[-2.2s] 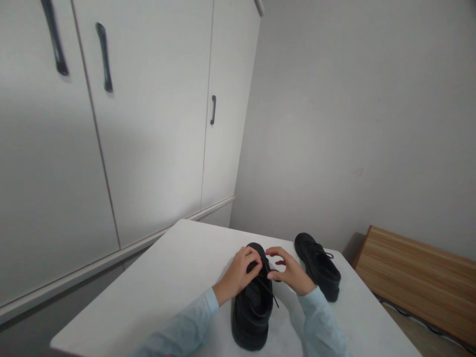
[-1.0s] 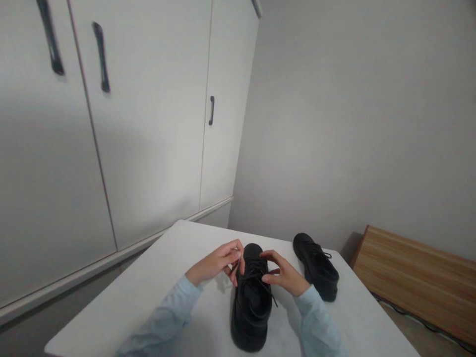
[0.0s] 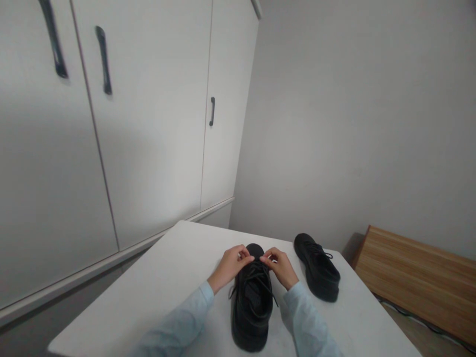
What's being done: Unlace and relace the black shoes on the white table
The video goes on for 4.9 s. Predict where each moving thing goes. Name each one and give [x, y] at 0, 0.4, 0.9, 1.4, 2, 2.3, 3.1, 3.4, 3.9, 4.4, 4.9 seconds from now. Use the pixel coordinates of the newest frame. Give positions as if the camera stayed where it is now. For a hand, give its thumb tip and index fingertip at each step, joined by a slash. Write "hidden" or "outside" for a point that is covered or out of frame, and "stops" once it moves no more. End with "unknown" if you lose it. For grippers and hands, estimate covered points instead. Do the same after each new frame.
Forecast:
left hand: [253, 257]/[250, 260] [249, 255]/[247, 258] [245, 255]/[242, 259] [249, 255]/[248, 256] [257, 260]/[256, 264] [253, 257]/[254, 262] [250, 253]/[245, 262] [249, 253]/[244, 261] [247, 255]/[243, 263] [253, 258]/[252, 255] [260, 267]/[257, 269]
right hand: [260, 257]/[264, 260] [263, 254]/[266, 260] [265, 256]/[269, 264] [264, 256]/[269, 261] [260, 260]/[267, 266] [265, 256]/[269, 263] [266, 266]/[269, 259] [268, 267]/[270, 260] [269, 268]/[270, 262] [266, 259]/[266, 261] [258, 264]/[262, 267]

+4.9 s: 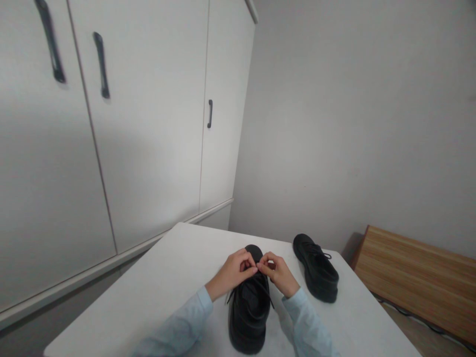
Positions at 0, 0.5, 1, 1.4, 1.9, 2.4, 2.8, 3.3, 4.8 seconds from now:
left hand: [258, 268]/[255, 271] [254, 262]/[249, 266] [256, 268]/[251, 265] [255, 263]/[250, 268] [254, 262]/[248, 266] [247, 264]/[238, 266] [244, 272]/[234, 272] [241, 275]/[234, 274] [250, 274]/[245, 275]
right hand: [256, 265]/[260, 268] [261, 259]/[266, 266] [263, 262]/[266, 258] [260, 260]/[264, 262] [259, 262]/[267, 268] [267, 271]/[273, 270] [265, 274]/[273, 273] [266, 275]/[273, 273] [250, 281]/[245, 269]

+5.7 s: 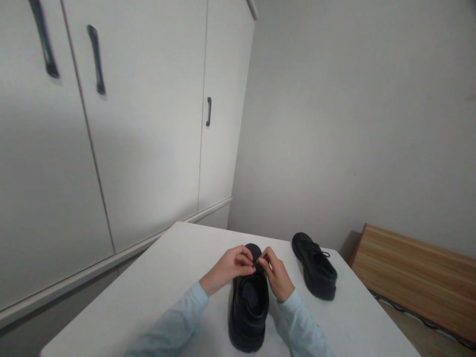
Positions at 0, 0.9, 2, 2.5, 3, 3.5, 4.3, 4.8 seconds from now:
black shoelace: [256, 267] [257, 265] [255, 264] [258, 255] [256, 258] [253, 265] stops
left hand: [255, 272]/[251, 260] [253, 271]/[255, 264] [252, 261]/[251, 261] [244, 240]/[247, 249] [238, 234]/[238, 244] [232, 231]/[233, 242] [235, 237]/[229, 246] [239, 241]/[234, 250]
right hand: [259, 257]/[260, 263] [261, 257]/[258, 261] [264, 255]/[262, 260] [273, 248]/[267, 251] [278, 245]/[276, 251] [279, 247]/[279, 254] [273, 262]/[278, 272] [280, 250]/[281, 259]

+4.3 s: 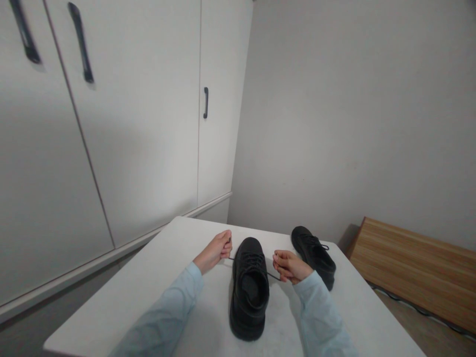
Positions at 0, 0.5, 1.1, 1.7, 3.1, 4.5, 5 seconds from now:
left hand: [234, 231]/[228, 240] [238, 235]/[233, 244] [250, 261]/[248, 260] [250, 259]/[248, 260] [246, 262]/[248, 262] [244, 257]/[246, 258] [247, 258]/[251, 256]
right hand: [272, 255]/[278, 264] [279, 243]/[280, 252] [261, 250]/[262, 256] [256, 276]/[267, 283] [260, 268]/[252, 269] [257, 259]/[253, 259] [260, 268]/[249, 266]

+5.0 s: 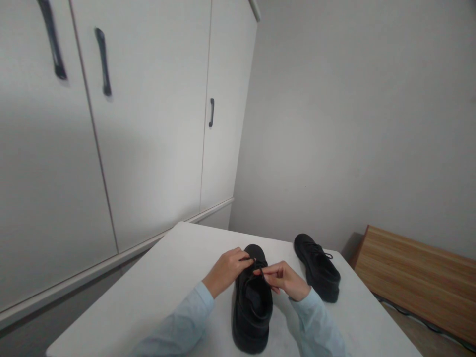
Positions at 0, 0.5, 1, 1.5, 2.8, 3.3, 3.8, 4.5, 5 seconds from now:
right hand: [264, 278]/[253, 275] [257, 265]/[255, 272] [257, 267]/[255, 272] [259, 270]/[255, 276] [261, 269]/[257, 273] [260, 268]/[254, 269] [260, 270]/[259, 272] [268, 269]/[268, 272] [259, 273]/[268, 274]

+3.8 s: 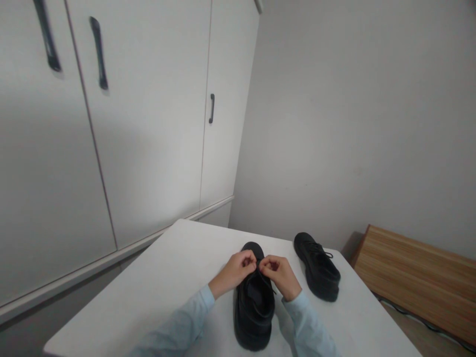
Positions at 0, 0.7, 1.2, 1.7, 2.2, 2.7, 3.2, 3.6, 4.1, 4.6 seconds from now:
left hand: [256, 265]/[255, 268] [248, 267]/[249, 269] [257, 265]/[252, 266] [253, 259]/[248, 262] [248, 265]/[245, 257] [248, 267]/[239, 264] [247, 268]/[238, 265] [241, 249]/[242, 245] [245, 258]/[249, 252] [244, 259]/[247, 251]
right hand: [260, 269]/[259, 271] [268, 267]/[268, 271] [259, 272]/[268, 273] [262, 264]/[268, 272] [263, 266]/[271, 273] [264, 271]/[272, 277] [264, 273]/[271, 277] [266, 263]/[270, 268] [271, 254]/[274, 259] [251, 311]/[251, 302]

